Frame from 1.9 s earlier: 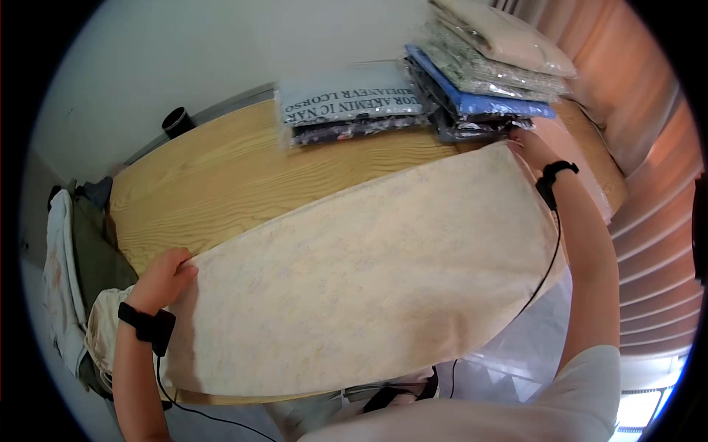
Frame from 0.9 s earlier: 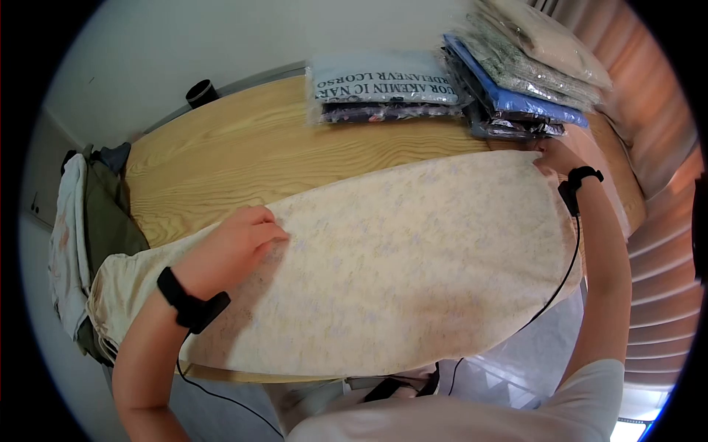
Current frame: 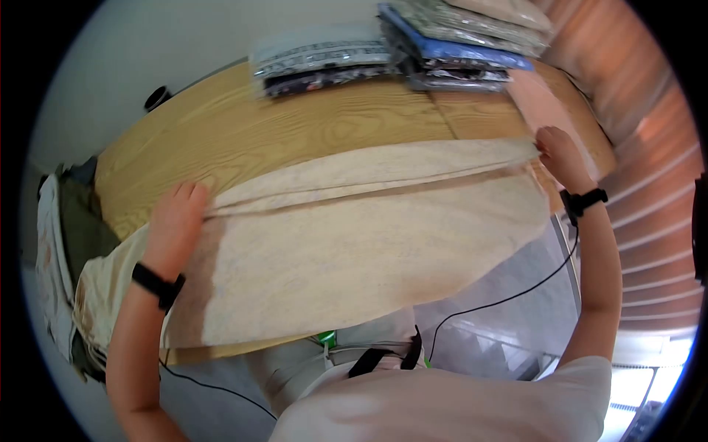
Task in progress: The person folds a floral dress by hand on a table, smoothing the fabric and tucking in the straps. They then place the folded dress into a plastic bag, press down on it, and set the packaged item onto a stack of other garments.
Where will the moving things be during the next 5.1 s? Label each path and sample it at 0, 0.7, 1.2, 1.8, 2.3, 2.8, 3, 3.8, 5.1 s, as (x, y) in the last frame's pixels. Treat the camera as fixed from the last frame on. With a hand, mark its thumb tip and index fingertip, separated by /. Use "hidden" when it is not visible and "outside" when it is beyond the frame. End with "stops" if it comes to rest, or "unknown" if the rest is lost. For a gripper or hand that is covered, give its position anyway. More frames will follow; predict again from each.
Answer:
cream floral dress: (326, 241) (349, 228) (344, 209) (290, 232) (232, 258) (234, 256) (229, 258) (344, 211) (341, 198)
left hand: (201, 211)/(202, 196) (191, 215)/(195, 210) (182, 206)/(185, 203) (172, 214)/(174, 207) (118, 277)/(114, 265) (112, 264)/(110, 253) (95, 256)/(94, 246) (229, 332)/(237, 304) (205, 285)/(198, 294)
right hand: (545, 149)/(543, 144) (512, 152)/(507, 147) (501, 105)/(497, 103) (499, 125)/(496, 120) (498, 120)/(500, 121) (498, 118)/(500, 122) (496, 116)/(498, 122) (548, 222)/(542, 201) (530, 142)/(524, 149)

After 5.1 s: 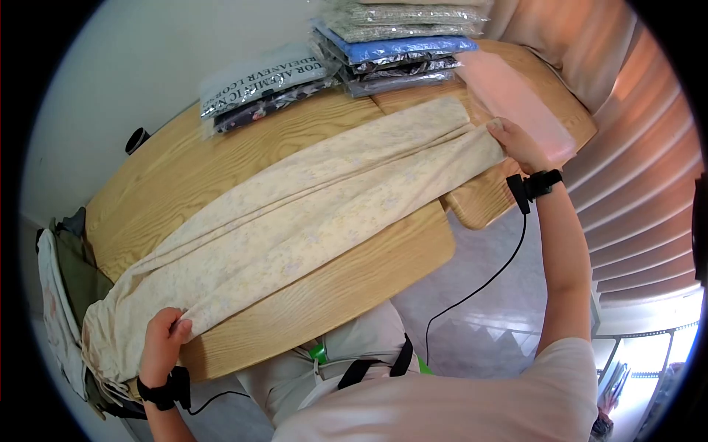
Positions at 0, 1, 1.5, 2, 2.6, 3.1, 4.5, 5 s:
cream floral dress: (288, 221) (274, 229) (281, 225) (313, 219) (190, 286) (165, 301) (202, 278) (198, 284)
left hand: (183, 316)/(179, 325) (176, 309)/(176, 313) (179, 310)/(179, 313) (248, 277)/(244, 277) (137, 368)/(118, 347) (101, 357)/(101, 356) (120, 352)/(114, 337) (111, 352)/(110, 337)
right hand: (486, 124)/(483, 134) (465, 115)/(475, 130) (479, 91)/(492, 81) (526, 110)/(535, 107) (409, 225)/(402, 196) (228, 347)/(214, 331) (237, 342)/(227, 332) (230, 341)/(220, 329)

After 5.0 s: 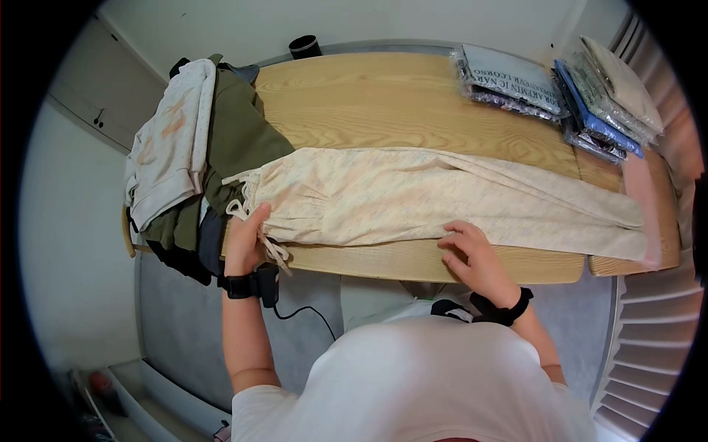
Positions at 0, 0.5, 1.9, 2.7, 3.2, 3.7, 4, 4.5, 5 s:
cream floral dress: (437, 198) (444, 199) (466, 202) (473, 202) stops
left hand: (266, 202)/(266, 188) (289, 187)/(263, 153) (379, 180)/(379, 141) (403, 216)/(414, 166) unknown
right hand: (448, 253)/(445, 241) (374, 250)/(366, 218) (439, 195)/(424, 184) (467, 192)/(470, 176) (442, 265)/(433, 261) (504, 228)/(493, 219) (448, 271)/(442, 266) (461, 263)/(461, 253) (452, 272)/(454, 264)

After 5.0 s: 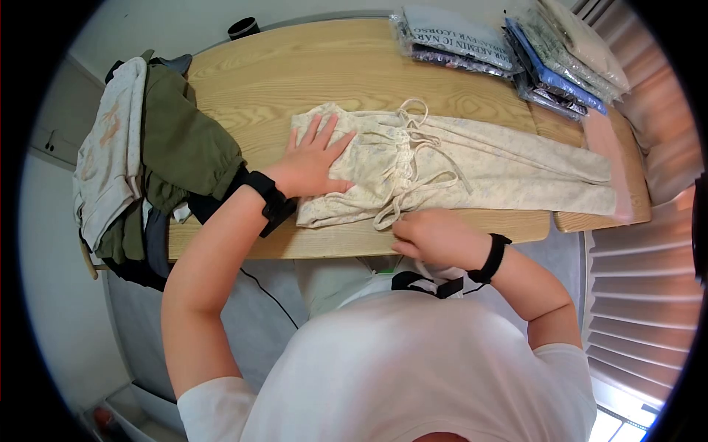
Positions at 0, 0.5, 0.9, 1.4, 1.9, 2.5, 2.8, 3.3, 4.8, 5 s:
cream floral dress: (426, 164) (423, 163) (426, 164) (430, 166) (433, 166) (509, 164) (507, 166) (503, 162) (481, 157) (532, 167)
right hand: (405, 242)/(406, 232) (439, 158)/(430, 156) (426, 124)/(416, 115) (402, 162)/(406, 125) (386, 178)/(397, 147) (476, 171)/(461, 163) (479, 174)/(462, 164) (470, 184)/(458, 170) (445, 212)/(466, 175) (492, 197)/(480, 180)

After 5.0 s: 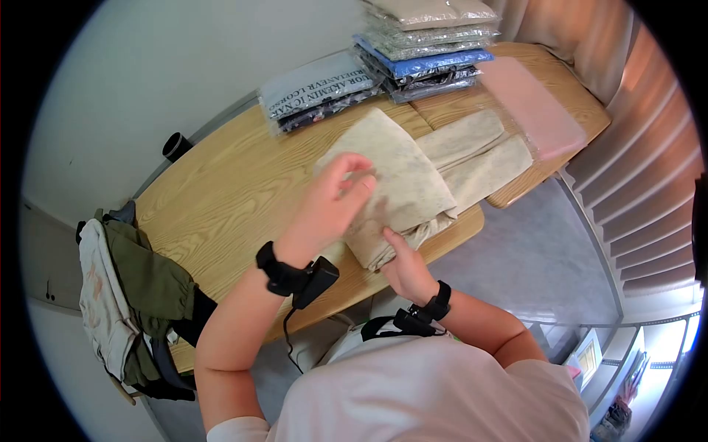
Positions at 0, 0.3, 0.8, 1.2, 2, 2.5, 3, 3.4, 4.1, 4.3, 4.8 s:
cream floral dress: (398, 182) (411, 187) (406, 189) (403, 192) (369, 194) (434, 165) (426, 170) (426, 172) (343, 194) (305, 237) (263, 265)
clear plastic bag: hidden hidden hidden hidden (504, 152) (504, 152) (504, 152) (504, 152) (504, 152) (449, 181) (426, 204)
left hand: (369, 178)/(369, 160) (403, 214)/(407, 181) (402, 215)/(402, 185) (324, 183)/(323, 180) (326, 177)/(337, 176) (437, 179)/(444, 158) (448, 194)/(448, 167) (360, 151)/(360, 150) (305, 193)/(323, 184) (261, 239)/(272, 236) (220, 271)/(231, 266)
right hand: (382, 230)/(370, 218) (401, 218)/(379, 206) (415, 257)/(407, 254) (431, 220)/(425, 193) (376, 256)/(389, 210) (442, 194)/(424, 187) (460, 215)/(462, 201) (454, 200)/(459, 175) (406, 237)/(412, 196) (422, 215)/(438, 183) (423, 242)/(418, 207)

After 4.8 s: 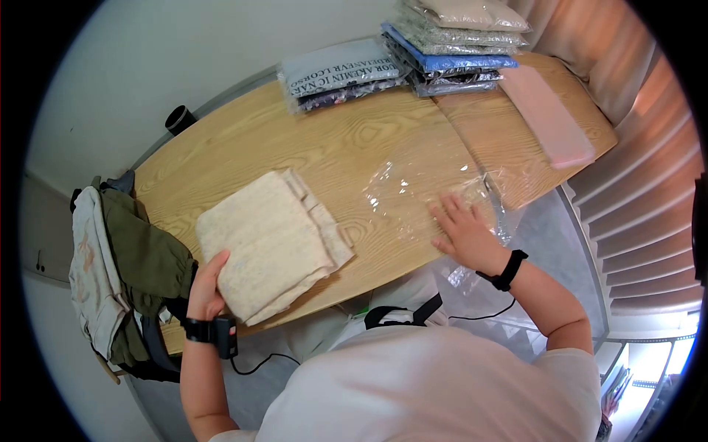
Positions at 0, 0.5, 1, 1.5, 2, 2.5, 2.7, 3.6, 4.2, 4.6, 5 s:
cream floral dress: (271, 245) (245, 266) (242, 267) (241, 268) (242, 269) (249, 271) (248, 272) (238, 271) (249, 267) stops
clear plastic bag: (445, 199) (418, 205) (442, 5) (348, 99) (342, 126) stops
left hand: (225, 249)/(236, 244) (201, 279)/(213, 270) (200, 280)/(207, 265) (200, 282)/(206, 269) (199, 279)/(208, 266) (216, 277)/(208, 260) (212, 284)/(207, 269) (197, 293)/(181, 266) (305, 299)/(267, 260) (284, 294)/(266, 262) (280, 293)/(264, 263)
right hand: (437, 236)/(436, 201) (417, 245)/(404, 235) (441, 15)/(428, 9) (379, 130)/(372, 130) (268, 222)/(286, 208) (259, 234)/(268, 220) (264, 239)/(272, 219) (265, 235)/(260, 220) (304, 255)/(305, 251) (314, 249)/(311, 248) (294, 243)/(285, 242)

